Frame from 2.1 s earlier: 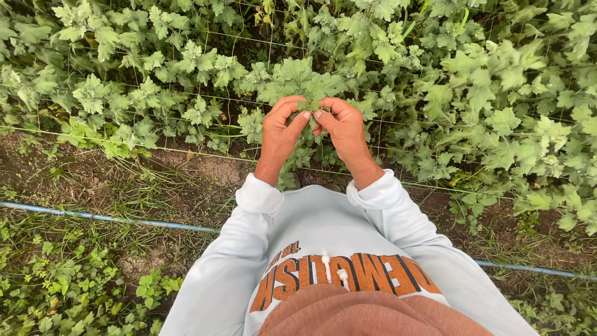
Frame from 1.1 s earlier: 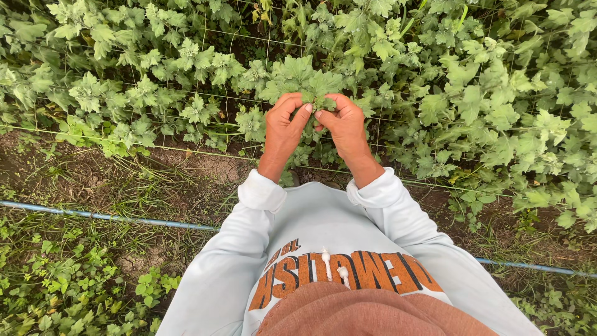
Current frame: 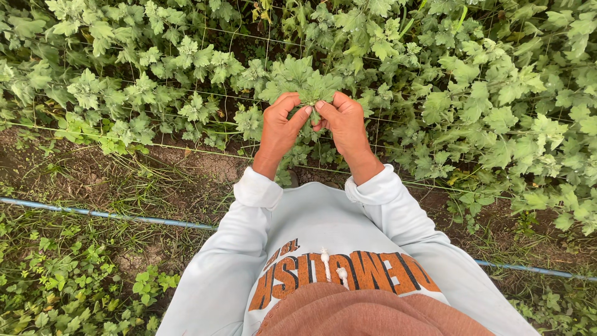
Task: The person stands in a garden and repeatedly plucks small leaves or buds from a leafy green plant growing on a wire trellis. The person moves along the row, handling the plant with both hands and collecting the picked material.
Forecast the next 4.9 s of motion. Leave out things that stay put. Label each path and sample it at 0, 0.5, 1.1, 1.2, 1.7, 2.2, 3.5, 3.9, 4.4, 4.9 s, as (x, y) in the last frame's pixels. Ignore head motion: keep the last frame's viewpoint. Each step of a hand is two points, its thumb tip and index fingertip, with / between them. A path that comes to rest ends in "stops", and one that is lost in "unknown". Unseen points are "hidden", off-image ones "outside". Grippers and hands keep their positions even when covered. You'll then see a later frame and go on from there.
leafy green plant stem: (305, 84) (306, 83) (309, 84) (310, 84) (315, 88) (327, 94) (300, 81) (299, 81) (300, 82) (295, 83)
left hand: (307, 105)/(306, 103) (308, 104)/(307, 105) (310, 106)/(313, 103) (311, 106)/(314, 102) (321, 111)/(323, 106) (327, 112)/(327, 117) (313, 109)/(315, 109) (313, 111)/(314, 110) (304, 105)/(308, 106) (292, 104)/(293, 111)
right hand: (321, 105)/(318, 107) (318, 104)/(318, 103) (324, 106)/(321, 103) (324, 107)/(321, 103) (328, 111)/(326, 106) (360, 120)/(360, 110) (328, 114)/(325, 116) (328, 115)/(324, 115) (323, 112)/(319, 112) (328, 112)/(325, 109)

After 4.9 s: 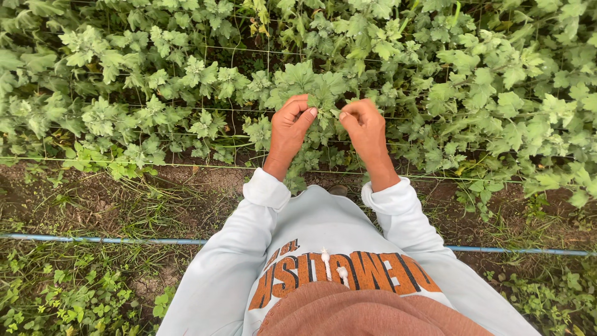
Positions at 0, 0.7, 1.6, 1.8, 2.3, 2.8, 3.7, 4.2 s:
leafy green plant stem: (312, 89) (258, 95) (249, 92) (239, 82) (223, 73) (193, 43) hidden hidden
leafy green plant stem: hidden hidden hidden hidden outside (34, 78) (20, 99) (12, 98)
left hand: (312, 109)/(313, 115) (208, 128)/(207, 109) (111, 169)/(107, 164) (41, 141)/(27, 137) outside (38, 93)/(40, 89) (45, 120)/(45, 112) (13, 116)/(20, 109)
right hand: (347, 113)/(343, 110) (277, 124)/(275, 118) (271, 115)/(272, 108) (262, 105)/(265, 98) (234, 100)/(234, 113) (183, 91)/(183, 88) (33, 112)/(32, 101) outside

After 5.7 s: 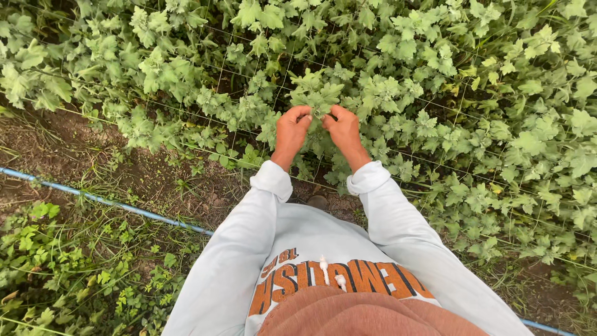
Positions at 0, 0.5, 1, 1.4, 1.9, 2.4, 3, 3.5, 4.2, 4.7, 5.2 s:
leafy green plant stem: (315, 95) (303, 79) (285, 77) (285, 78) (283, 48) (317, 31) hidden hidden hidden hidden hidden
leafy green plant stem: (258, 13) (258, 13) (275, 5) (270, 4) (260, 41) (242, 72) (246, 90) (243, 92) hidden hidden hidden
leafy green plant stem: hidden hidden hidden hidden (128, 48) (128, 48) (128, 48) (176, 89) (125, 87) (75, 70) (59, 66)
leafy green plant stem: hidden (31, 73) (31, 73) (31, 73) (31, 73) (31, 73) (31, 73) (31, 73) (31, 73) (31, 73) (55, 86)
left hand: (309, 117)/(312, 111) (248, 62)/(229, 46) (252, 9)/(246, 9) outside (242, 36)/(247, 35) (226, 92)/(227, 78) (158, 67)/(141, 61) (188, 102)/(188, 102) (170, 117)/(172, 114) outside outside
right hand: (327, 117)/(326, 120) (315, 99)/(315, 99) (289, 94)/(288, 96) (289, 95)/(286, 94) (284, 70)/(289, 62) (244, 89)/(240, 80) (250, 110)/(247, 104) (247, 113)/(244, 106) (153, 113)/(135, 92) (135, 91)/(129, 82) (123, 88)/(117, 78)

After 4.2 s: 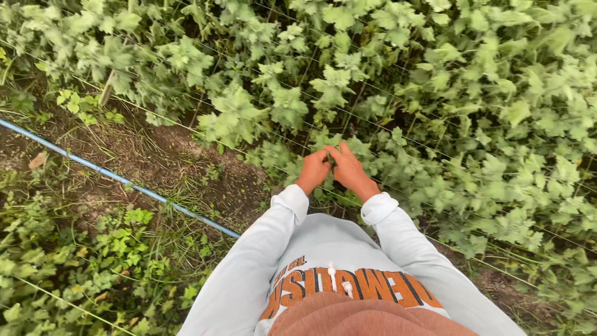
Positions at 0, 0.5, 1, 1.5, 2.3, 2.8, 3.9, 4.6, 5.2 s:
leafy green plant stem: (340, 149) (303, 130) (295, 127) (289, 141) hidden hidden hidden hidden hidden
leafy green plant stem: (233, 115) (233, 115) (247, 130) (273, 134) (257, 129) (214, 99) (208, 83) (180, 87) (180, 87)
left hand: (328, 164)/(329, 162) (233, 107)/(225, 95) (228, 109)/(228, 105) (259, 135)/(263, 131) (240, 133)/(244, 128) (101, 62)/(82, 55) outside (180, 21)/(185, 23) (140, 13)/(144, 10)
right hand: (338, 168)/(327, 147) (321, 144)/(316, 134) (316, 142)/(312, 132) (302, 149)/(299, 142) (260, 141)/(260, 132) (221, 97)/(223, 92) (223, 97)/(227, 92) (183, 9)/outside (162, 21)/(158, 11)

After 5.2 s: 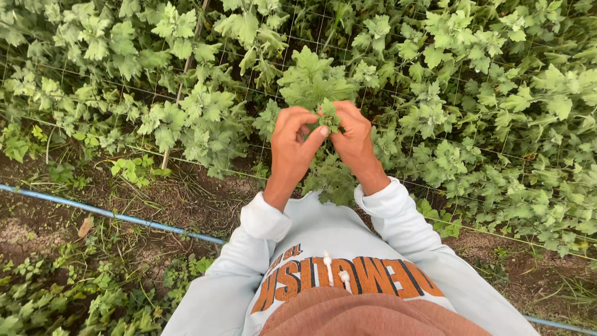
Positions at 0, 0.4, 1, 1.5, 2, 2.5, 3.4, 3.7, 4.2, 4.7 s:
tall broad-leaved plant stem: (315, 89) (319, 93) (320, 96) (322, 99) (318, 101) (315, 100) (313, 98) (313, 97) (316, 97) (320, 99)
left hand: (323, 127)/(317, 120) (326, 130)/(328, 121) (327, 133)/(331, 117) (329, 135)/(334, 124) (326, 140)/(331, 131) (322, 139)/(328, 134) (324, 139)/(326, 137) (324, 138)/(326, 136) (325, 137)/(327, 136) (326, 138)/(332, 136)
right hand: (323, 120)/(319, 113) (330, 126)/(323, 115) (352, 140)/(344, 112) (342, 141)/(339, 136) (340, 142)/(338, 143) (338, 143)/(335, 142) (339, 140)/(337, 139) (340, 139)/(337, 138) stops

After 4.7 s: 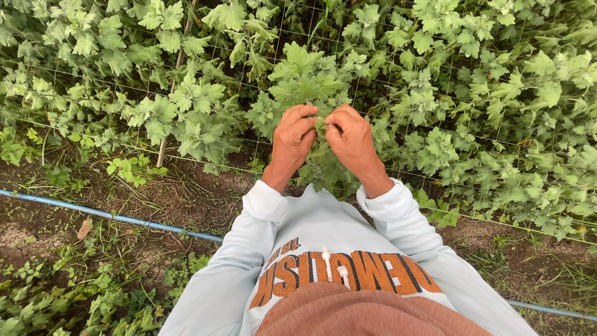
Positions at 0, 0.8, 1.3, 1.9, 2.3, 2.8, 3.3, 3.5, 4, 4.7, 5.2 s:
tall broad-leaved plant stem: (306, 84) (311, 91) (304, 95) (277, 88) (222, 74) (234, 63) (243, 48) (217, 18) outside hidden hidden
small-leaved plant stem: hidden hidden hidden hidden (44, 42) (96, 33) (124, 59) (124, 64) (83, 67) (72, 56) (79, 55)
left hand: (314, 123)/(320, 121) (314, 126)/(314, 115) (305, 139)/(305, 132) (168, 137)/(156, 130) (52, 74)/(51, 70) (84, 33)/(83, 27) (119, 73)/(119, 65) (118, 79)/(117, 71) (80, 81)/(79, 73) (62, 68)/(69, 65) (81, 70)/(89, 68)
right hand: (333, 124)/(327, 122) (336, 127)/(333, 116) (329, 132)/(323, 124) (305, 123)/(305, 110) (254, 108)/(250, 103) (264, 101)/(265, 97) (272, 81)/(271, 75) (240, 75)/(243, 65) (73, 82)/(71, 71) (86, 71)/(87, 65) (79, 66)/(83, 61)

